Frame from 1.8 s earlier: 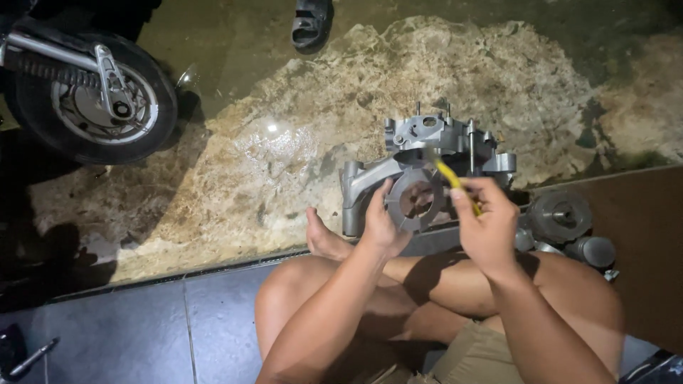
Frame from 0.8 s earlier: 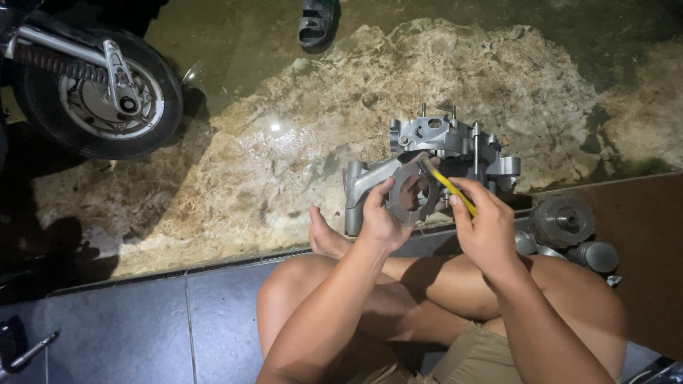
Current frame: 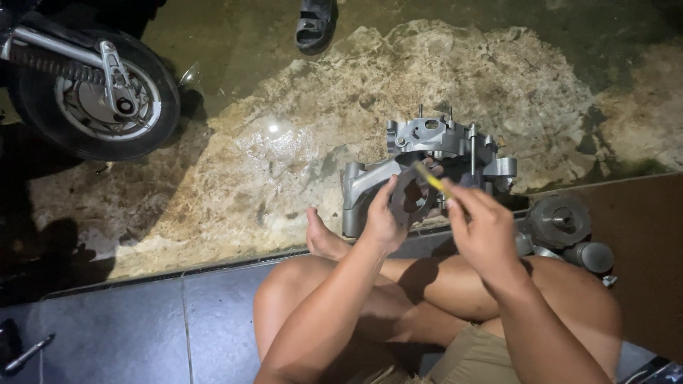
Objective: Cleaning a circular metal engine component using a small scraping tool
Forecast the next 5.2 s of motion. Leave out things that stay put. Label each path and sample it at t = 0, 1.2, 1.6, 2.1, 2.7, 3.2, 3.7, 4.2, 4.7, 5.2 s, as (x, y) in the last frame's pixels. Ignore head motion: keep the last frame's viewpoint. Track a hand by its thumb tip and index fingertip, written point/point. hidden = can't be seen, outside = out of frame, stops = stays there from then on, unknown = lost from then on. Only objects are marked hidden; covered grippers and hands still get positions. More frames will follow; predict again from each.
gray metal ring plate: (414, 194) (411, 195) (410, 196) (414, 200) (415, 200) (410, 190) (406, 189) (401, 190) (394, 188) (398, 198)
yellow-handled wire brush: (439, 186) (431, 197) (421, 207) (421, 215) (433, 194) (426, 209) (418, 203) (417, 207) (417, 218) (414, 218)
left hand: (395, 170)/(427, 167) (388, 177)/(422, 158) (387, 176)/(419, 160) (394, 175)/(432, 165) (396, 173)/(434, 167) (385, 169)/(419, 153) (379, 176)/(408, 146) (374, 169)/(405, 147) (372, 170)/(400, 148) (376, 162)/(413, 172)
right hand: (452, 204)/(446, 193) (442, 210)/(435, 203) (435, 215)/(424, 210) (440, 225)/(431, 216) (448, 208)/(435, 197) (437, 218)/(426, 206) (423, 210)/(412, 197) (423, 217)/(414, 207) (427, 223)/(416, 217) (419, 221)/(410, 212)

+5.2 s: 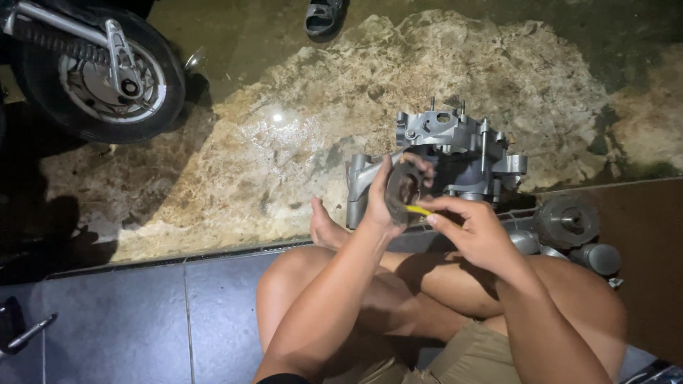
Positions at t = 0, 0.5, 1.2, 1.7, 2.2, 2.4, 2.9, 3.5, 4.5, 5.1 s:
gray metal ring plate: (406, 191) (413, 191) (412, 190) (414, 192) (419, 195) (413, 192) (416, 192) (421, 194) stops
yellow-handled wire brush: (423, 211) (423, 199) (426, 203) (425, 200) (447, 182) (424, 203) (427, 201) (447, 181) (436, 183) (428, 193)
left hand: (384, 153)/(422, 164) (396, 159)/(431, 144) (396, 160)/(438, 149) (404, 163)/(442, 161) (412, 163)/(444, 163) (399, 157)/(429, 164) (402, 158)/(438, 146) (409, 161)/(448, 154) (408, 156)/(447, 147) (412, 146)/(452, 161)
right hand: (428, 214)/(419, 205) (427, 202)/(416, 191) (433, 209)/(423, 201) (433, 207)/(425, 199) (454, 191)/(446, 180) (432, 211)/(423, 201) (437, 207)/(429, 197) (451, 191)/(444, 181) (438, 196)/(436, 189) (436, 206)/(435, 200)

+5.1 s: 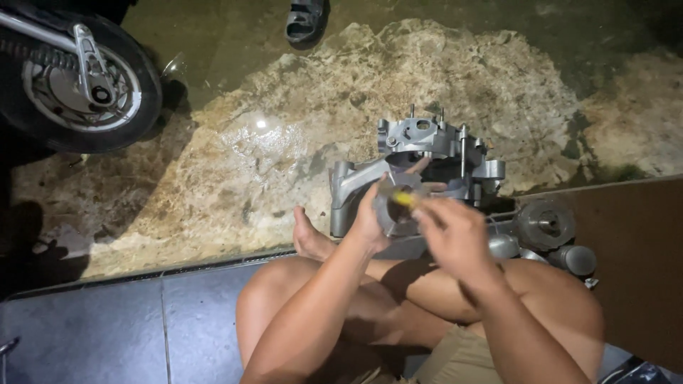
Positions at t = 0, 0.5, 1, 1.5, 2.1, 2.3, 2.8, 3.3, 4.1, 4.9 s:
gray metal ring plate: (400, 206) (405, 208) (404, 210) (404, 210) (409, 218) (410, 222) (408, 223) (407, 226) stops
yellow-handled wire brush: (409, 202) (424, 184) (426, 187) (422, 203) (440, 199) (436, 204) (428, 214) (425, 218) stops
left hand: (391, 155)/(431, 170) (393, 181)/(426, 169) (398, 169)/(431, 179) (394, 174)/(425, 181) (411, 184)/(443, 200) (411, 187)/(443, 204) (409, 196)/(430, 205) (412, 199)/(430, 214) (419, 199)/(431, 219) (416, 200)/(424, 209)
right hand: (417, 215)/(416, 208) (433, 196)/(428, 189) (432, 200)/(434, 196) (428, 205)/(426, 202) (449, 202)/(446, 200) (447, 205)/(444, 204) (437, 215)/(435, 211) (434, 217)/(433, 214) (435, 221)/(435, 217) (432, 224)/(432, 219)

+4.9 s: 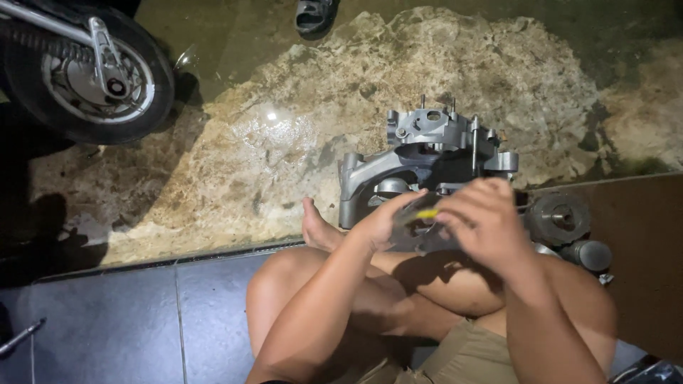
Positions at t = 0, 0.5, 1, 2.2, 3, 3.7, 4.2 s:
gray metal ring plate: (418, 221) (417, 220) (414, 219) (413, 219) (414, 215) (398, 191) (402, 199)
yellow-handled wire brush: (430, 213) (442, 203) (440, 203) (446, 196) (429, 204) (483, 174) (436, 191)
left hand: (423, 192)/(431, 202) (425, 188)/(440, 203) (417, 188)/(439, 208) (412, 182)/(434, 196) (412, 190)/(430, 195) (368, 172)/(412, 160) (376, 168)/(421, 151)
right hand: (438, 216)/(438, 212) (455, 204)/(452, 202) (452, 204)/(453, 201) (457, 197)/(454, 195) (437, 207)/(440, 204) (469, 180)/(475, 172) (446, 190)/(438, 191)

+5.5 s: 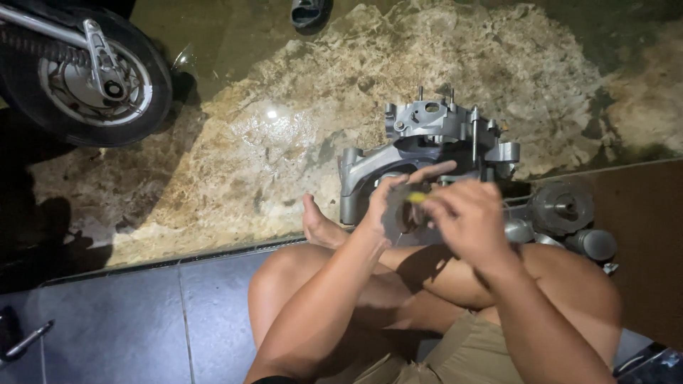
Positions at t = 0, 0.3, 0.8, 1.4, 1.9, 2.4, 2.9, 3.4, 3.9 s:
gray metal ring plate: (409, 213) (409, 215) (408, 213) (386, 193) (451, 156) (490, 139) (498, 132) (494, 136) (453, 165)
yellow-handled wire brush: (422, 198) (417, 201) (419, 200) (441, 195) (504, 176) (543, 166) (550, 162) (545, 165) (510, 185)
left hand: (405, 175)/(445, 165) (416, 169)/(456, 170) (411, 171)/(453, 171) (363, 153)/(402, 132) (373, 152)/(355, 173) (382, 170)/(396, 152) (246, 227)/(239, 190) unknown
right hand: (426, 203)/(430, 203) (421, 207)/(428, 205) (426, 203)/(429, 203) (414, 198)/(432, 176) (478, 170)/(484, 150) (516, 157)/(526, 141) (524, 152)/(534, 137) (521, 157)/(532, 141) (481, 177)/(491, 163)

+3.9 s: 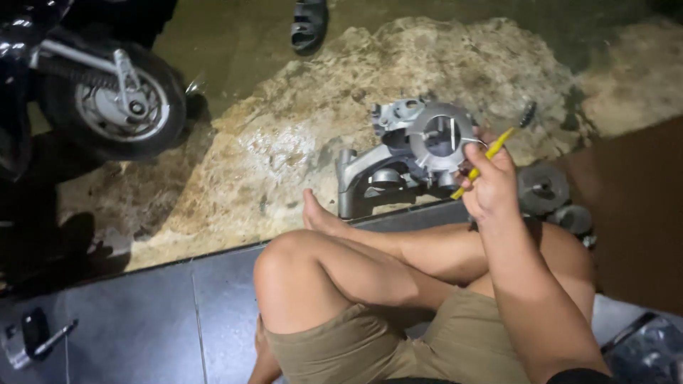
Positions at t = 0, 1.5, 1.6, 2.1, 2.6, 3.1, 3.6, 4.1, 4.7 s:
gray metal ring plate: (442, 137) (387, 216) (387, 216) (392, 218) (398, 224) (396, 218) (405, 222) (393, 219) (407, 229)
yellow-handled wire brush: (492, 151) (445, 229) (440, 237) (436, 243) (406, 210) (403, 216) (401, 225) (459, 202) (433, 219)
left hand: (261, 364)/(253, 355) (354, 208)/(400, 173) (353, 208)/(401, 174) (360, 202)/(408, 179) (363, 202)/(414, 184) (367, 202)/(410, 184) (378, 208)/(409, 190) (351, 202)/(404, 178) (385, 208)/(415, 177)
right hand: (467, 146)/(475, 133) (460, 242)/(459, 235) (452, 248)/(455, 242) (452, 254)/(454, 252) (414, 219)/(415, 213) (413, 224)/(416, 222) (409, 231)/(408, 228) (468, 208)/(466, 201) (437, 226)/(433, 219)

